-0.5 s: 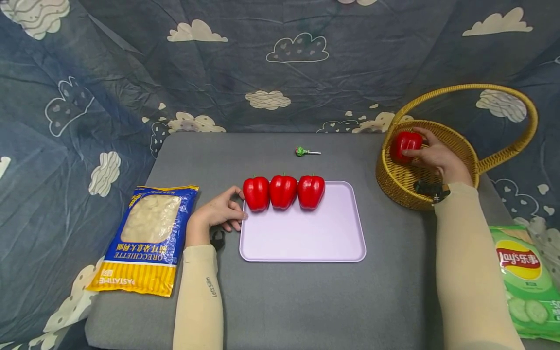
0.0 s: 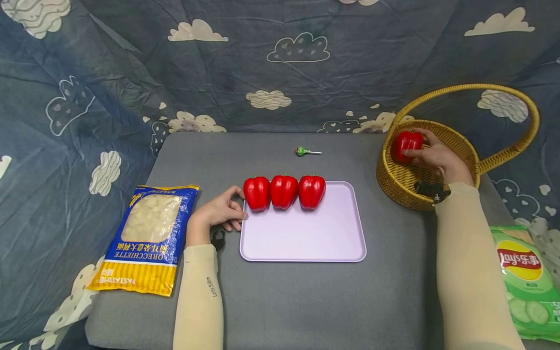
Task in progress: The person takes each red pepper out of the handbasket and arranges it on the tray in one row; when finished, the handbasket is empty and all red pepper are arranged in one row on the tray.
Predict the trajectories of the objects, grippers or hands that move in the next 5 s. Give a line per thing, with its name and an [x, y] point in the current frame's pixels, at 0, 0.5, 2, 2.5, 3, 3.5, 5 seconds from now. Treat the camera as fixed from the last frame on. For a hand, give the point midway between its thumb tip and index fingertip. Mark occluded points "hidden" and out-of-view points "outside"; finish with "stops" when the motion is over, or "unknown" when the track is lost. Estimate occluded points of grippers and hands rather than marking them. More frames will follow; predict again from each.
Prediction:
red bell pepper: [407, 148] [406, 148] [425, 135] [414, 147] [385, 158] [356, 175] [340, 193]
right hand: [414, 140] [414, 139] [434, 128] [424, 141] [395, 154] [365, 170] [347, 189]

